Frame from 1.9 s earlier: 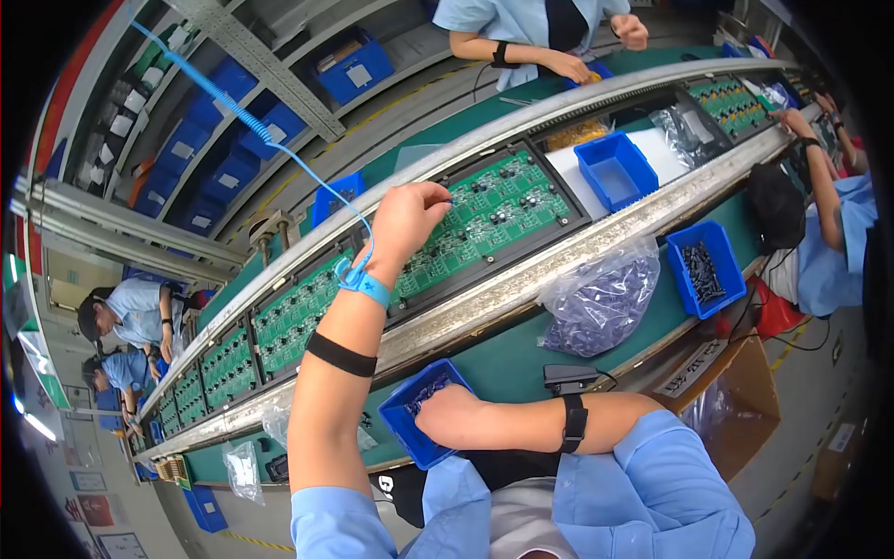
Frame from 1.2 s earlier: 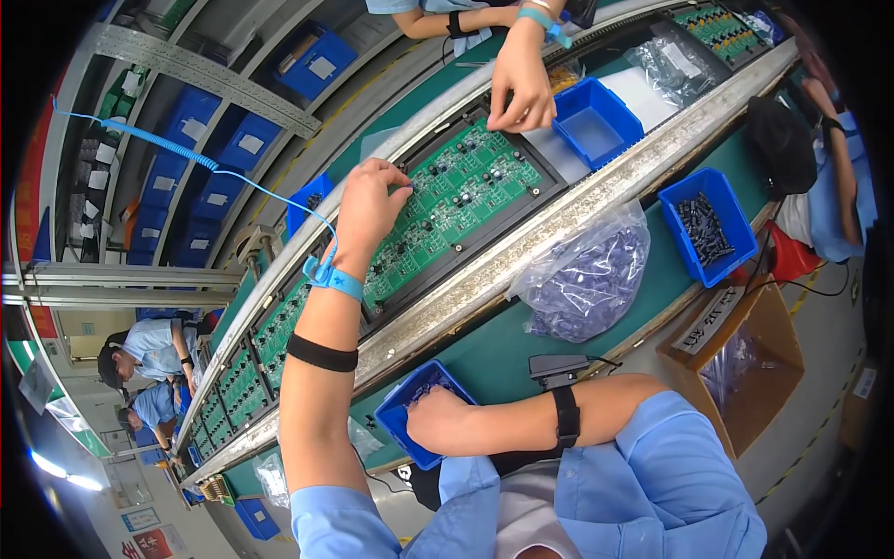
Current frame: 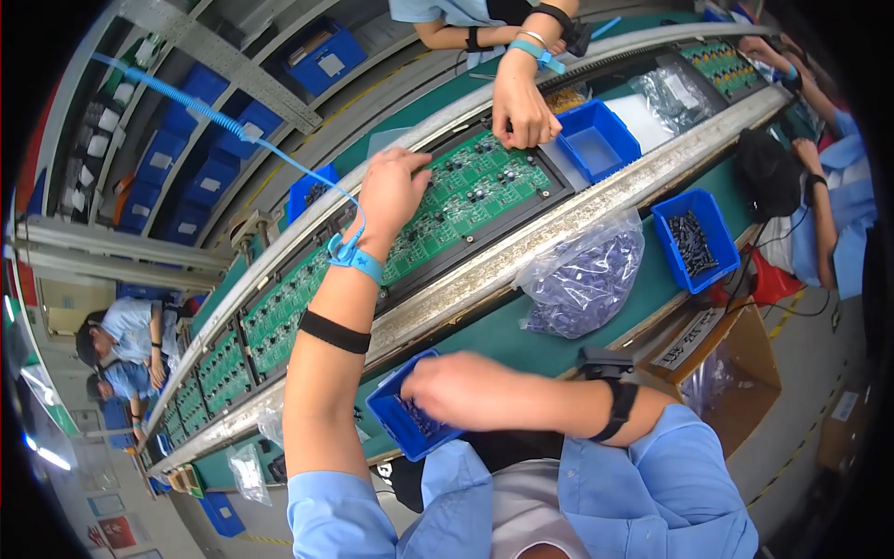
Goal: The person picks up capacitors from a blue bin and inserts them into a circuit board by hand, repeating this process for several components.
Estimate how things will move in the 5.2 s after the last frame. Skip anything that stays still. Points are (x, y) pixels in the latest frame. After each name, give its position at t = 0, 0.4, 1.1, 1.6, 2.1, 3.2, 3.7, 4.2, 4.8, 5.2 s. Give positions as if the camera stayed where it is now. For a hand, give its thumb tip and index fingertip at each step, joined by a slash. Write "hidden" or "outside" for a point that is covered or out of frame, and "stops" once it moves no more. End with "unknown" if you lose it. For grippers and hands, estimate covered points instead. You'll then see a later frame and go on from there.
small purple capacitor: hidden (509, 217) (506, 132) (499, 145) (496, 147) hidden hidden hidden hidden hidden
small purple capacitor: hidden hidden hidden hidden (464, 369) (381, 208) (403, 186) (395, 189) hidden hidden
left hand: (412, 173)/(413, 161) (425, 350)/(423, 340) (454, 384)/(455, 383) (457, 386)/(460, 383) (454, 386)/(454, 376) (370, 227)/(365, 217) (387, 188)/(385, 181) (375, 190)/(374, 183) (383, 185)/(380, 180) (369, 220)/(363, 199)
right hand: (410, 407)/(401, 400) (503, 217)/(492, 216) (496, 148)/(495, 145) (486, 149)/(488, 145) (486, 151)/(486, 148) (426, 396)/(422, 384) (405, 427)/(408, 423) (392, 434)/(395, 433) (399, 438)/(400, 436) (415, 419)/(414, 416)

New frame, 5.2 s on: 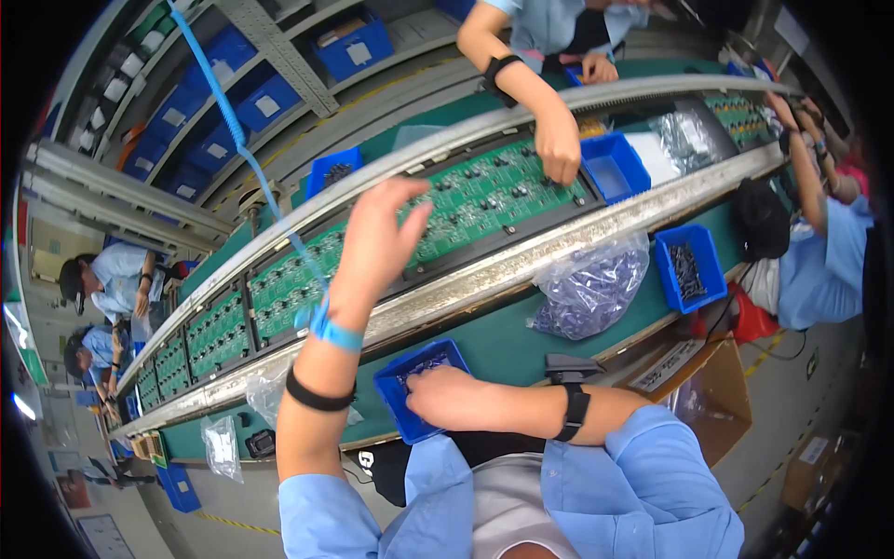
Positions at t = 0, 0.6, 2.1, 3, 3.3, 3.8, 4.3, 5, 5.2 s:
small purple capacitor: hidden (518, 238) (508, 197) hidden hidden hidden hidden hidden hidden
small purple capacitor: hidden hidden (474, 355) (418, 237) (431, 207) (428, 212) (425, 212) hidden hidden
left hand: (415, 215)/(412, 196) (462, 387)/(464, 375) (464, 376)/(464, 360) (401, 251)/(399, 240) (411, 216)/(408, 209) (409, 213)/(408, 206) (407, 210)/(407, 205) stops
right hand: (418, 416)/(416, 413) (513, 252)/(505, 243) (497, 200)/(499, 196) (431, 392)/(427, 384) (418, 388)/(415, 381) (401, 395)/(400, 389) stops

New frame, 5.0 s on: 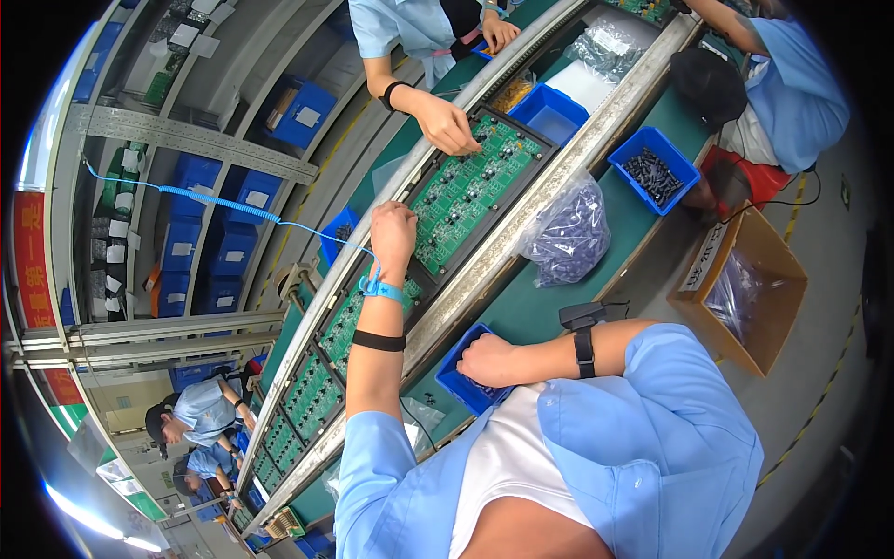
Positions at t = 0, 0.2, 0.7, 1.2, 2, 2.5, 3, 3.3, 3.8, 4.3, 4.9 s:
small purple capacitor: hidden hidden hidden hidden hidden hidden (504, 258) (503, 235) (490, 180) (478, 158) (479, 158)
left hand: (400, 224)/(397, 219) (400, 223)/(398, 221) (402, 224)/(399, 221) (400, 215)/(397, 212) (395, 226)/(388, 217) (454, 350)/(447, 337) (526, 339)/(525, 331) (526, 338)/(527, 332) (526, 332)/(526, 327) (527, 329)/(527, 324) (533, 322)/(529, 318)
right hand: (464, 379)/(462, 375) (464, 380)/(464, 375) (464, 380)/(464, 376) (462, 381)/(463, 378) (479, 376)/(477, 370) (508, 357)/(508, 352) (503, 273)/(492, 270) (505, 252)/(497, 250) (486, 191)/(483, 189) (481, 169)/(476, 165) (476, 166)/(471, 162)

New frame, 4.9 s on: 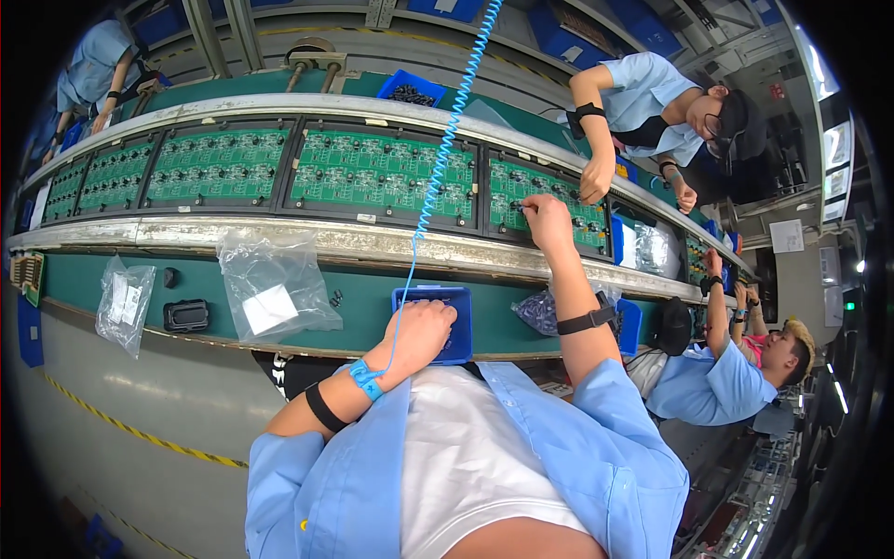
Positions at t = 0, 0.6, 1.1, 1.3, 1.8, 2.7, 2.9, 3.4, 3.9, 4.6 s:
small purple capacitor: hidden hidden hidden (455, 311) (438, 297) (448, 175) stops
left hand: (434, 336)/(432, 330) (439, 333)/(438, 328) (439, 331)/(440, 323) (441, 324)/(443, 316) (420, 309)/(422, 296) (438, 165)/(440, 158) (435, 161)/(437, 156) unknown
right hand: (513, 207)/(513, 201) (515, 206)/(516, 200) (513, 206)/(514, 200) (511, 207)/(511, 200) (506, 209)/(511, 204) (341, 336)/(345, 324) (339, 333)/(338, 325) (333, 328)/(330, 321) (327, 323)/(324, 317) (323, 326)/(323, 320)

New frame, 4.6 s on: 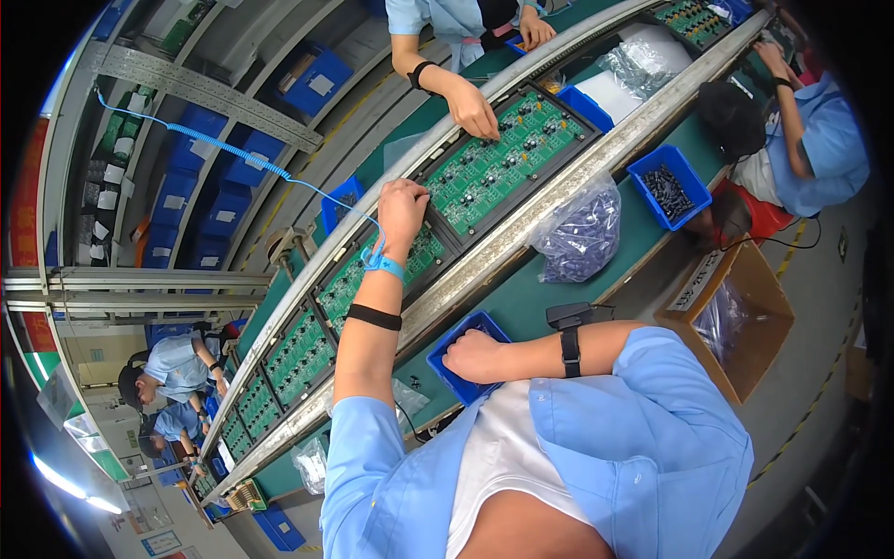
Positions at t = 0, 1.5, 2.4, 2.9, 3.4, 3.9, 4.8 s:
small purple capacitor: hidden (505, 233) (486, 162) (489, 162) (490, 162) hidden hidden
small purple capacitor: hidden hidden hidden hidden hidden (475, 299) (415, 207)
left hand: (412, 194)/(410, 188) (515, 355)/(512, 343) (522, 336)/(525, 331) (522, 327)/(524, 321) (515, 323)/(513, 313) (469, 321)/(462, 307) (399, 209)/(394, 204)
right hand: (452, 376)/(450, 371) (506, 237)/(494, 237) (478, 168)/(479, 166) (480, 167)/(478, 166) (480, 167)/(479, 165) (467, 183)/(462, 170) (473, 370)/(470, 359)

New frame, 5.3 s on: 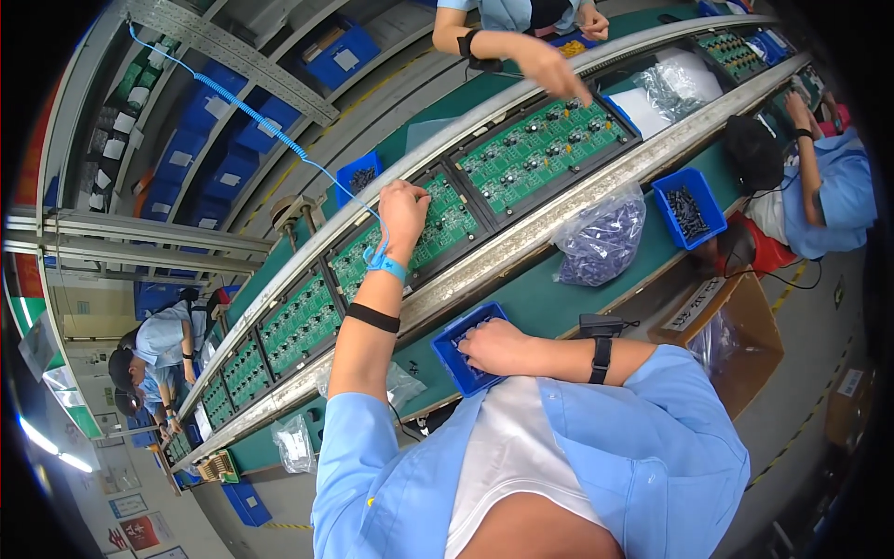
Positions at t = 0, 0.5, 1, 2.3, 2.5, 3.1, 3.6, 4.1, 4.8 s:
small purple capacitor: hidden hidden hidden hidden hidden (497, 280) (508, 207) (493, 170) (496, 169)
left hand: (413, 197)/(412, 193) (412, 197)/(410, 193) (411, 196)/(409, 193) (419, 185)/(416, 182) (416, 185)/(413, 177) (482, 332)/(479, 317) (524, 341)/(523, 339) (522, 338)/(522, 337) (514, 326)/(515, 322)
right hand: (461, 370)/(460, 358) (456, 372)/(455, 358) (453, 375)/(450, 359) (456, 364)/(453, 359) (466, 365)/(466, 361) (495, 293)/(495, 292) (507, 215)/(500, 210) (490, 177)/(485, 171) (491, 176)/(486, 173)

